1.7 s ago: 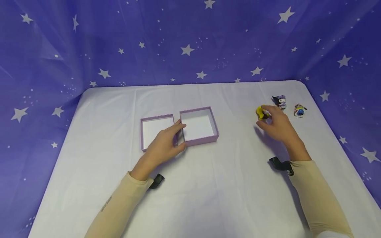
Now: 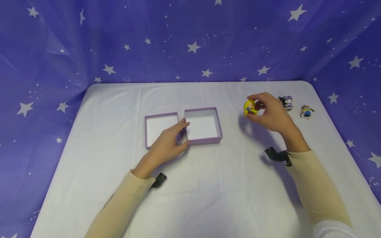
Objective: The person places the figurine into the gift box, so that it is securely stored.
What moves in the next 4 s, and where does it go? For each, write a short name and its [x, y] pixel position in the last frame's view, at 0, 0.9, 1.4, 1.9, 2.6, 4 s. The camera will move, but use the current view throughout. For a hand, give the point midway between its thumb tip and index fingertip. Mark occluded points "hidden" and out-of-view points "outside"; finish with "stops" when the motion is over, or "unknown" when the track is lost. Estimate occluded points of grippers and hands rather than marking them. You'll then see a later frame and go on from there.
yellow-haired princess figurine: [251, 108] [208, 123] [195, 130] stops
black and purple Kuromi figurine: [287, 103] [287, 103] [287, 103] [287, 103] hidden [279, 105]
right hand: [247, 108] [203, 123] [191, 131] [191, 130] [278, 89] [278, 104]

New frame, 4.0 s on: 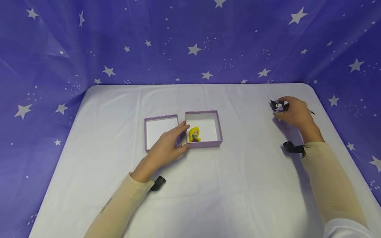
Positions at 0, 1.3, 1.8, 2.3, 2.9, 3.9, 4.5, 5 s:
black and purple Kuromi figurine: [279, 108] [216, 117] [202, 126] stops
blue and yellow multicolored figurine: [307, 115] [307, 115] [307, 115] [307, 115] [307, 115] [307, 114] [304, 115] [289, 107]
right hand: [279, 106] [215, 118] [201, 126] [200, 128] [250, 101] [306, 112] [302, 114] [286, 107]

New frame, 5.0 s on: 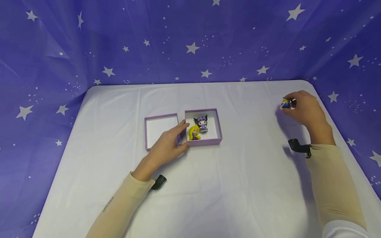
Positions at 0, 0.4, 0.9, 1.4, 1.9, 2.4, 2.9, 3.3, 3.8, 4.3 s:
blue and yellow multicolored figurine: [288, 104] [265, 102] [226, 121] [213, 131] [212, 133] [212, 133] [212, 133] [212, 133] hidden hidden
purple gift box lid: [162, 132] [162, 132] [162, 132] [162, 132] [162, 132] [162, 132] [161, 132] [156, 130] [165, 103] [202, 120]
right hand: [285, 104] [263, 103] [223, 122] [211, 133] [210, 134] [180, 126] [162, 131] [163, 128] [189, 103] [218, 128]

